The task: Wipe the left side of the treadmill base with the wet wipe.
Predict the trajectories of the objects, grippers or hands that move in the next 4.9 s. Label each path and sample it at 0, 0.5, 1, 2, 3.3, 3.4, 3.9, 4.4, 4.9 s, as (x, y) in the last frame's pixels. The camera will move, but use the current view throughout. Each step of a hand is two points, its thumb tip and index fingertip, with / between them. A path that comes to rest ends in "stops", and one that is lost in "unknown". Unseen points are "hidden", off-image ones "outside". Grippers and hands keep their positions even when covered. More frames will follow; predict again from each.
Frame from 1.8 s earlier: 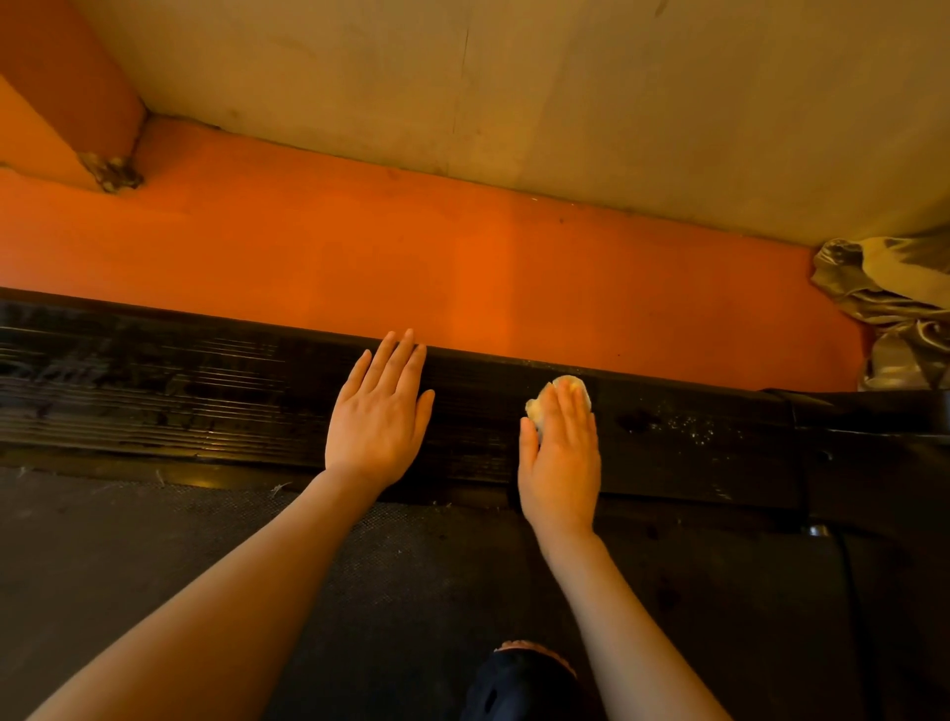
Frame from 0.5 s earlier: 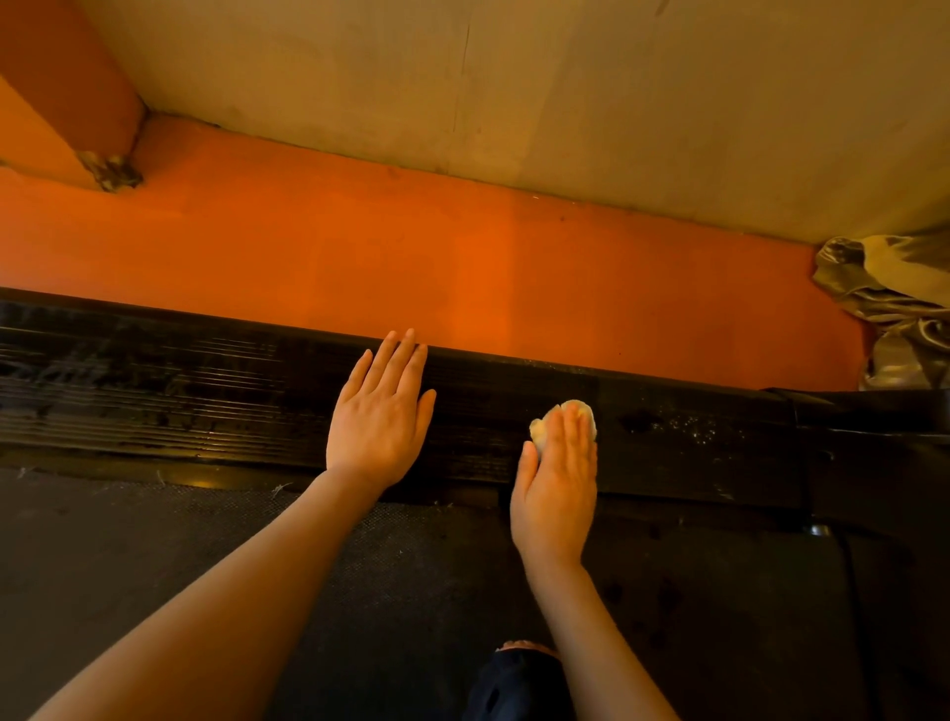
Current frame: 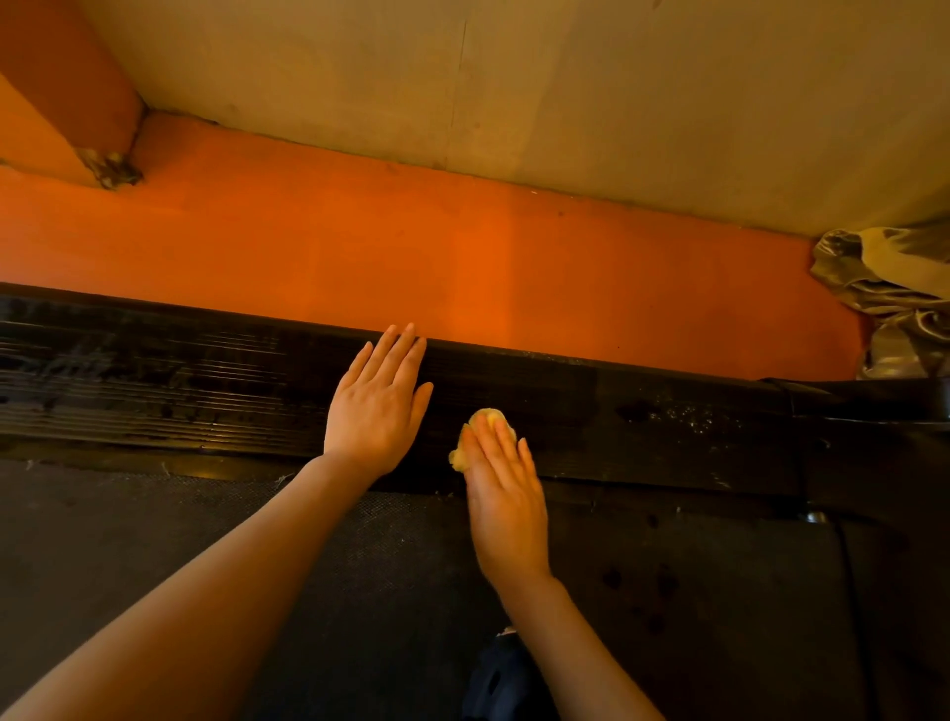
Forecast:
crumpled white wet wipe: (481, 437) (460, 439) (537, 442) (511, 359) (577, 370) (568, 386) (597, 388) (610, 414) (612, 442)
left hand: (430, 379)/(416, 338) (418, 387)/(409, 345) (421, 388)/(409, 346) (421, 390)/(408, 348) (438, 394)/(422, 353) (453, 392)/(442, 348) (533, 397)/(521, 348) stops
right hand: (472, 484)/(473, 425) (445, 479)/(446, 436) (523, 471)/(523, 432) (497, 376)/(501, 347) (528, 398)/(574, 352) (522, 418)/(569, 372) (559, 419)/(590, 373) (592, 439)/(597, 399) (597, 466)/(607, 425)

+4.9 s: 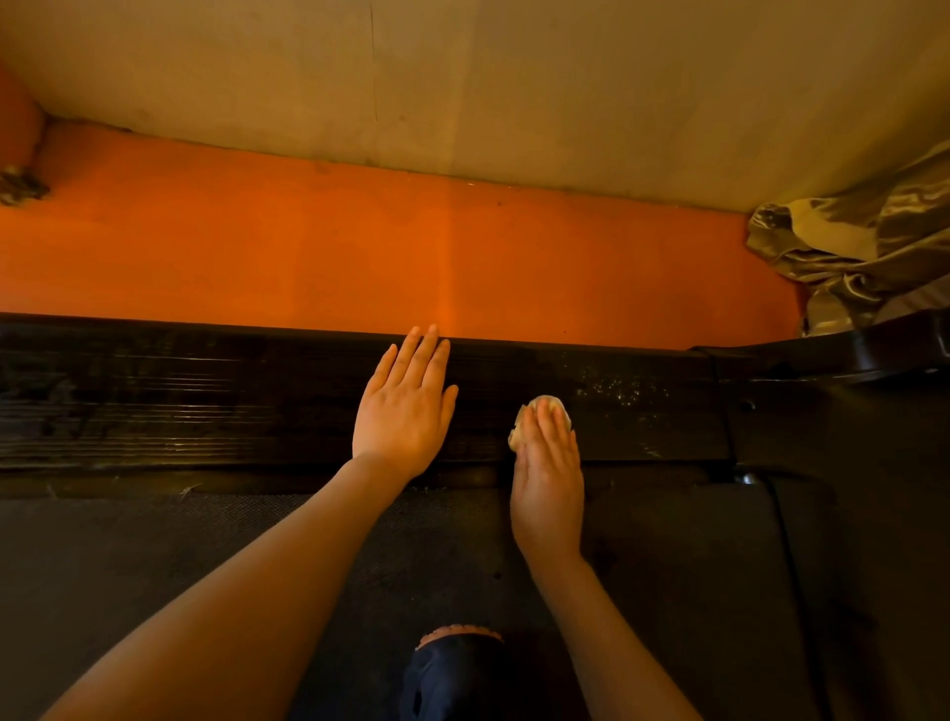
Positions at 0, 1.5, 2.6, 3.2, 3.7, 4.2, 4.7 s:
crumpled white wet wipe: (539, 421) (571, 364) (607, 400) (621, 387) (619, 425) (637, 428) (654, 392)
left hand: (456, 381)/(441, 331) (456, 383)/(440, 334) (544, 384)/(540, 337) (542, 384)/(538, 339) (542, 383)/(534, 343) stops
right hand: (525, 447)/(534, 404) (542, 385)/(564, 348) (582, 423)/(598, 385) (592, 405)/(611, 371) (588, 443)/(610, 409) (603, 446)/(632, 412) (618, 408)/(647, 380)

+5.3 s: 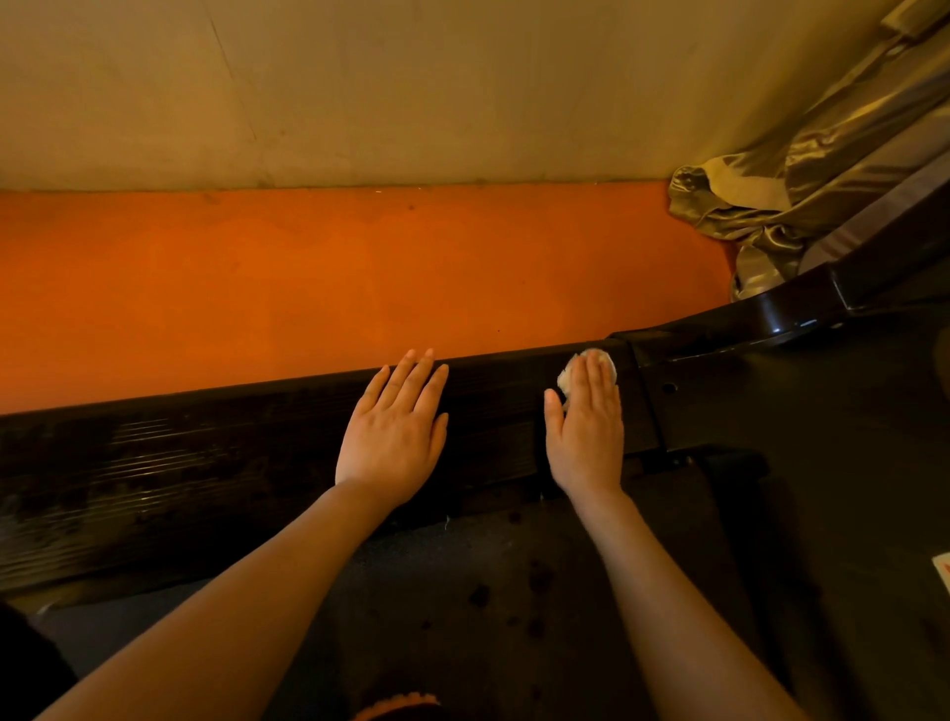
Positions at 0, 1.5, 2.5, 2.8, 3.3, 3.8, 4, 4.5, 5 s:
crumpled white wet wipe: (588, 372) (622, 422) (600, 347) (565, 356) (530, 431) (436, 459) (431, 467) (557, 441) (614, 405)
left hand: (445, 410)/(435, 368) (445, 410)/(433, 367) (444, 410)/(434, 369) (443, 410)/(433, 368) (445, 411)/(434, 371) (391, 416)/(381, 368) stops
right hand: (547, 391)/(582, 355) (579, 443)/(620, 405) (575, 358)/(588, 346) (538, 379)/(553, 343) (505, 457)/(521, 416) (426, 489)/(418, 452) (431, 498)/(417, 457) (551, 474)/(548, 427) (596, 424)/(600, 392)

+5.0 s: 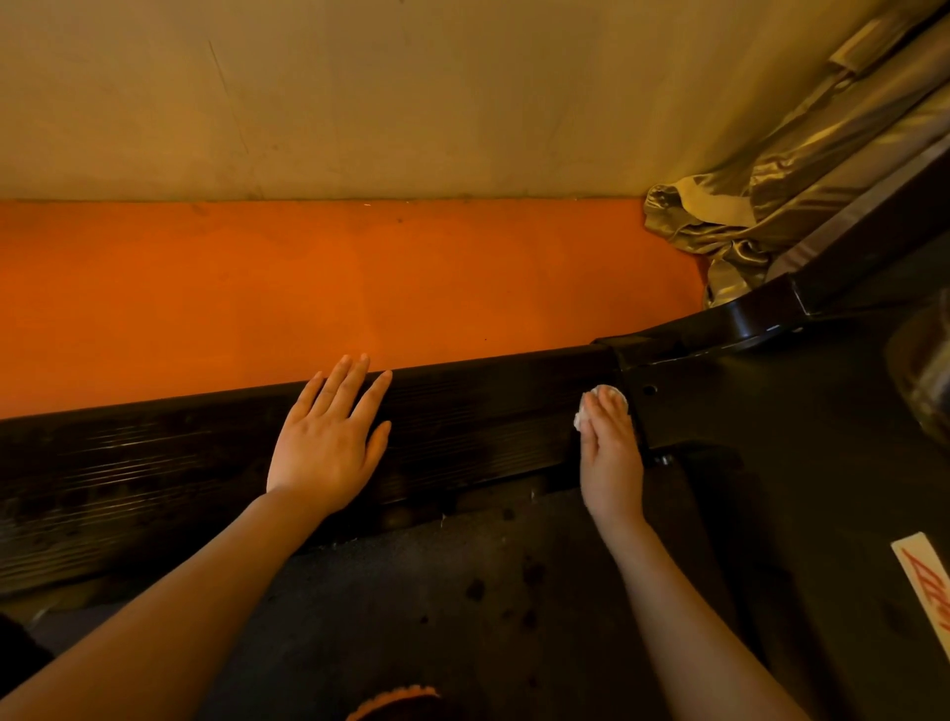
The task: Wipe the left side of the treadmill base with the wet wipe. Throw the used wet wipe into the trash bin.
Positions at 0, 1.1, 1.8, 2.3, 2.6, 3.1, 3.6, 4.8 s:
crumpled white wet wipe: (600, 406) (467, 410) (315, 386) outside outside hidden hidden hidden
left hand: (387, 419)/(376, 373) (388, 417)/(377, 373) (248, 383)/(234, 334) outside unknown
right hand: (583, 424)/(586, 393) (457, 432)/(460, 402) (316, 404)/(306, 377) outside outside unknown

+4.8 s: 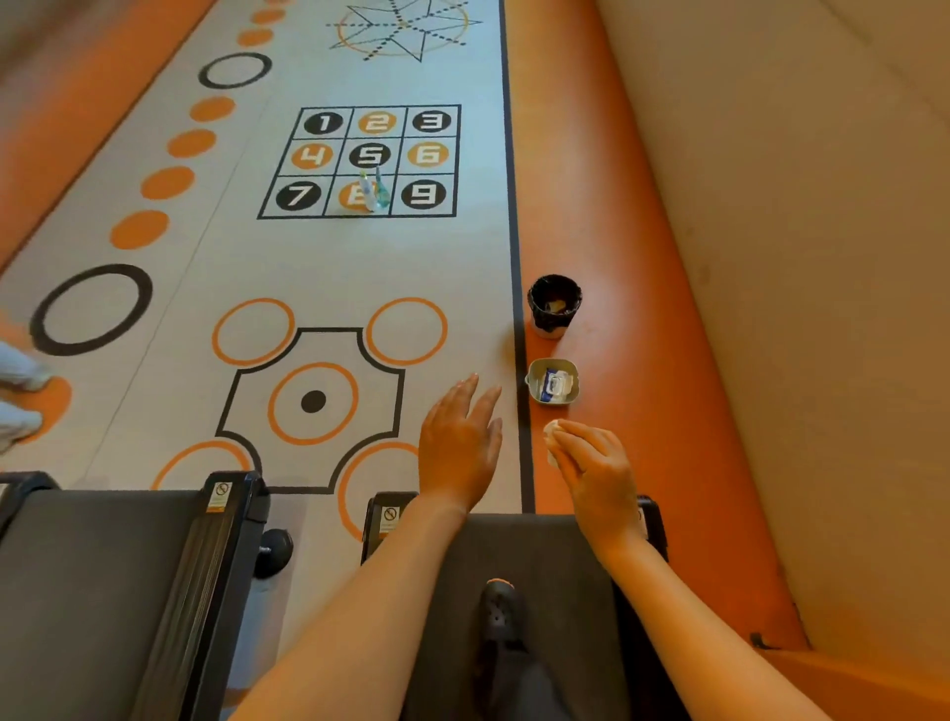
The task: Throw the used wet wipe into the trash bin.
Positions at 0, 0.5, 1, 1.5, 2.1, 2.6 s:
crumpled white wet wipe: (554, 437) (507, 259) (499, 181) (517, 189) (561, 169) (573, 188)
left hand: (495, 423)/(491, 389) (445, 275)/(441, 247) (444, 188)/(443, 168) (486, 185)/(486, 170) (541, 160)/(548, 153) (556, 177)/(567, 173)
right hand: (552, 452)/(557, 430) (508, 267)/(508, 256) (500, 188)/(502, 177) (517, 194)/(518, 187) (558, 174)/(564, 167) (567, 190)/(575, 186)

